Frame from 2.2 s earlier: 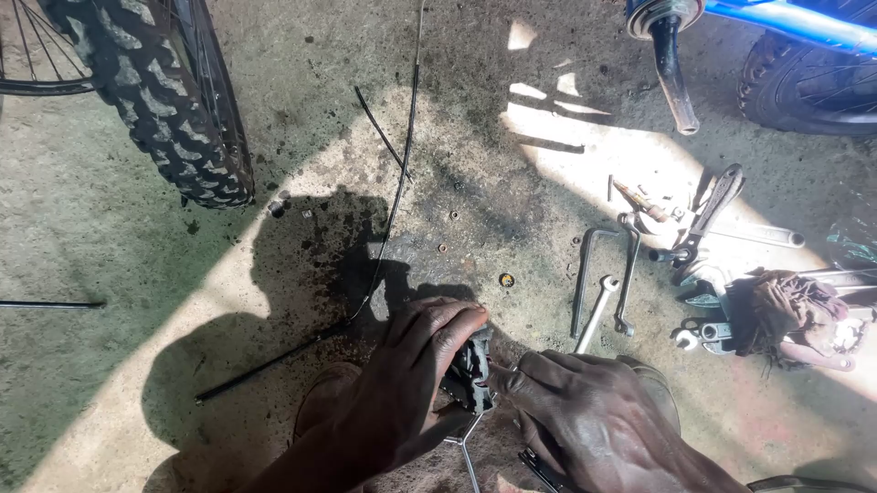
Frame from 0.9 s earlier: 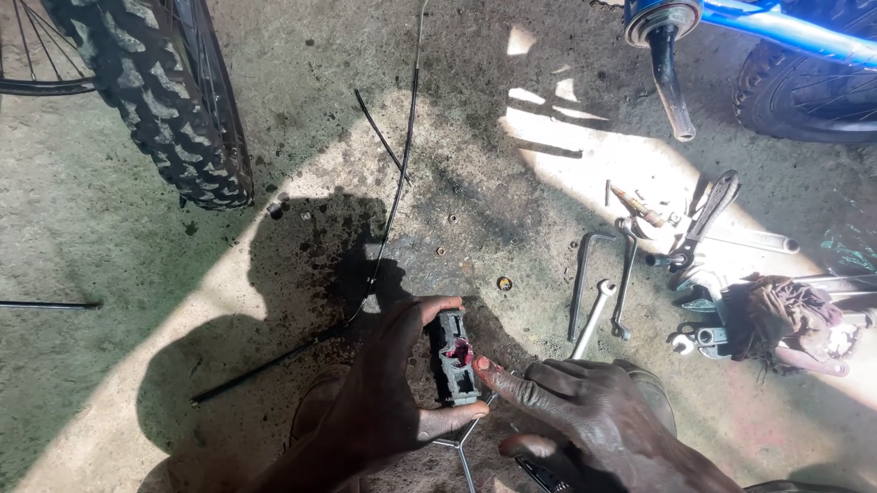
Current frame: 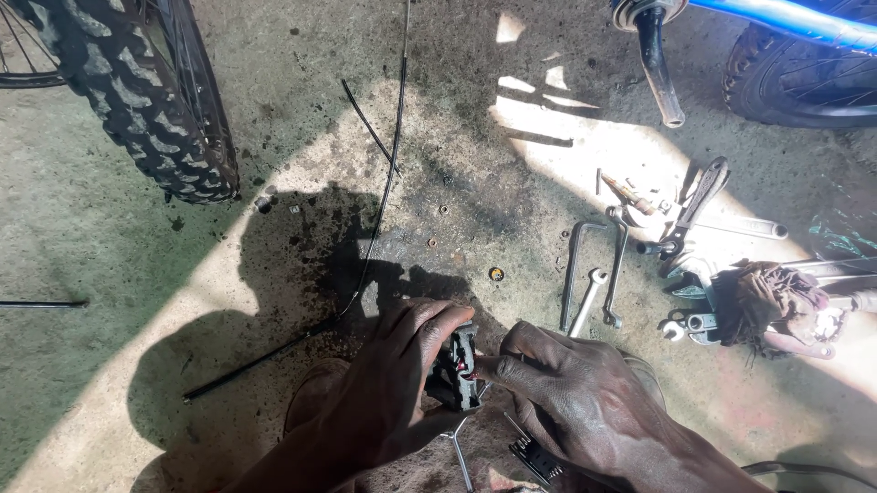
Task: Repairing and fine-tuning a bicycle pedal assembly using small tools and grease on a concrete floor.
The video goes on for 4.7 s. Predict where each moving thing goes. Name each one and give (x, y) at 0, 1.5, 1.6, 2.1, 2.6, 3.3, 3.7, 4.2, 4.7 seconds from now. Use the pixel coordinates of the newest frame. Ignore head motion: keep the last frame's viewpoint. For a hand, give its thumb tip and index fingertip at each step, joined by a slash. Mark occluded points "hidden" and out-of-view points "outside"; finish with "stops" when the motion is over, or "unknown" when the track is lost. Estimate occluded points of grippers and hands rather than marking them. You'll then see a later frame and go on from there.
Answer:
black bicycle pedal: (458, 367) (419, 353) (419, 353) (421, 355) stops
left hand: (468, 414)/(470, 310) (453, 398)/(423, 304) (452, 396)/(424, 304) (454, 398)/(426, 305) (455, 403)/(430, 307) (452, 407)/(427, 308) stops
right hand: (523, 408)/(477, 372) (519, 303)/(498, 270) (513, 301)/(499, 267) (500, 303)/(492, 271) (532, 289)/(521, 284) (544, 290)/(529, 285) (543, 291)/(530, 287) (544, 292)/(529, 288) (547, 297)/(536, 286)

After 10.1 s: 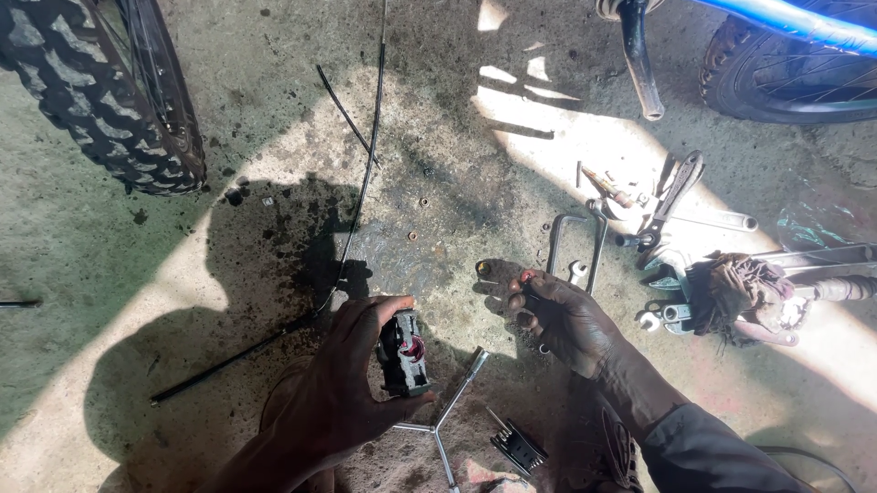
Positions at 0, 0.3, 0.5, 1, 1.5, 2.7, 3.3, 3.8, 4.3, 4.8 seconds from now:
black bicycle pedal: (406, 352) (404, 352) (404, 352) (404, 351) (404, 351) (413, 348) (423, 360) (411, 342) (421, 367) (418, 371)
left hand: (435, 403)/(411, 302) (434, 400)/(410, 302) (435, 402)/(411, 302) (434, 400)/(410, 302) (433, 400)/(411, 301) (443, 397)/(418, 300) (448, 411)/(434, 306) (426, 381)/(441, 329) (442, 392)/(458, 336) (439, 383)/(451, 333)
right hand: (535, 284)/(523, 280) (529, 292)/(519, 283) (527, 296)/(521, 281) (527, 296)/(523, 283) (527, 298)/(518, 286) (499, 351)/(482, 335) (492, 370)/(461, 352) (508, 355)/(477, 338) (498, 382)/(463, 353) (496, 394)/(453, 365)

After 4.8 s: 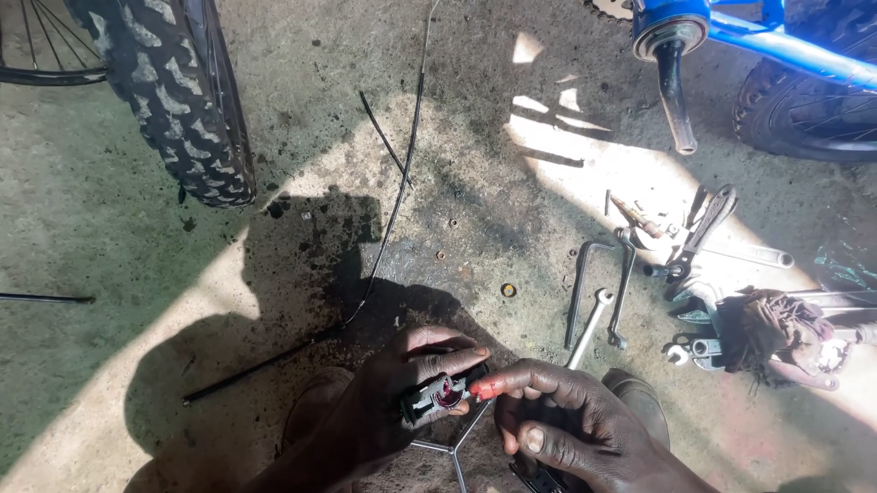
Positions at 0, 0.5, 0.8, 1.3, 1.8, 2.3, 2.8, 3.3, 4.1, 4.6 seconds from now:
left hand: (462, 409)/(477, 360) (461, 407)/(457, 344) (460, 407)/(438, 366) (458, 410)/(442, 369) (460, 398)/(438, 365) (460, 404)/(439, 366) (458, 398)/(443, 367) (458, 402)/(439, 373) (456, 399)/(431, 371) (454, 400)/(430, 365)
right hand: (522, 425)/(479, 393) (525, 425)/(482, 386) (523, 420)/(481, 379) (520, 430)/(485, 389) (502, 459)/(467, 392) (486, 464)/(453, 387) (481, 452)/(449, 389) (477, 468)/(448, 396) (502, 431)/(483, 380) (503, 444)/(484, 391)

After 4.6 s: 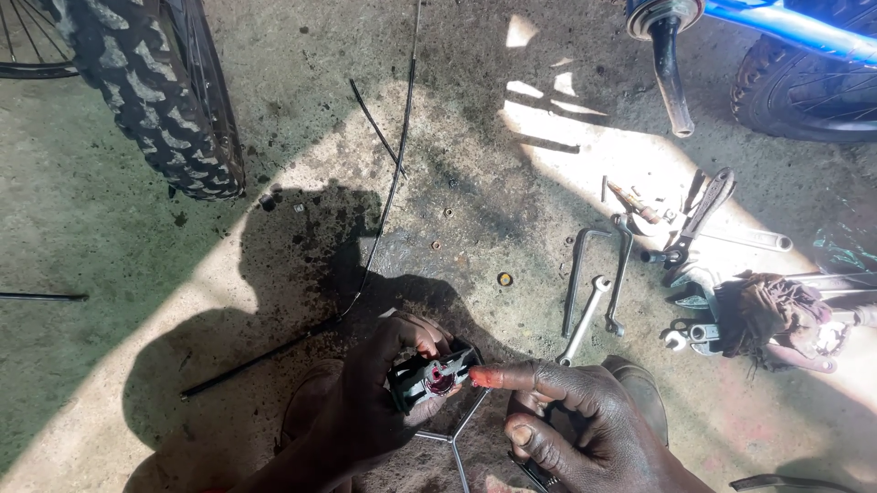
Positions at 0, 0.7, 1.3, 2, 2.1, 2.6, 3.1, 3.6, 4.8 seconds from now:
black bicycle pedal: (433, 378) (435, 369) (435, 374) (435, 372) (436, 371) (436, 372) (436, 375) (438, 382) (448, 390)
left hand: (451, 392)/(426, 357) (449, 386)/(424, 347) (445, 392)/(426, 354) (439, 391)/(424, 352) (442, 384)/(423, 349) (448, 387)/(429, 358) (454, 387)/(429, 352) (443, 395)/(430, 361) (448, 393)/(442, 372)
right hand: (500, 435)/(480, 382) (549, 374)/(491, 357) (489, 444)/(453, 384) (494, 435)/(465, 393) (494, 433)/(468, 389) (522, 412)/(479, 369) (522, 424)/(478, 374) (486, 445)/(451, 389) (473, 444)/(466, 413)

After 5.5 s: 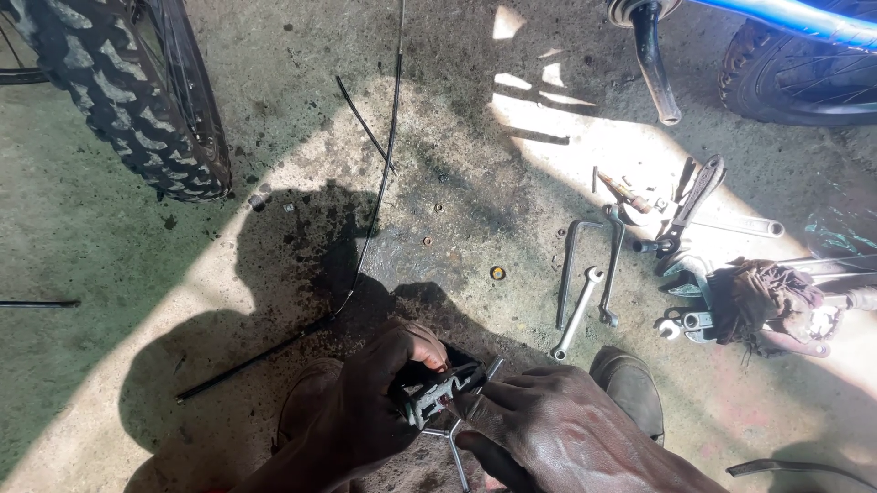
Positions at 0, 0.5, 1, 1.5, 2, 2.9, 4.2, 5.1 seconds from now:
black bicycle pedal: (438, 392) (440, 394) (439, 394) (442, 397) (442, 389) (441, 389) (444, 390) (432, 373)
left hand: (437, 379)/(431, 373) (448, 394)/(435, 375) (441, 392)/(436, 374) (439, 394)/(437, 371) (445, 393)/(432, 364) (447, 398)/(433, 370) (446, 396)/(431, 372) (437, 385)/(420, 357)
right hand: (463, 452)/(459, 418) (459, 446)/(462, 411) (475, 453)/(469, 418) (473, 450)/(439, 409) (487, 442)/(456, 408) (471, 450)/(447, 410) (467, 454)/(446, 407) (489, 472)/(475, 411)

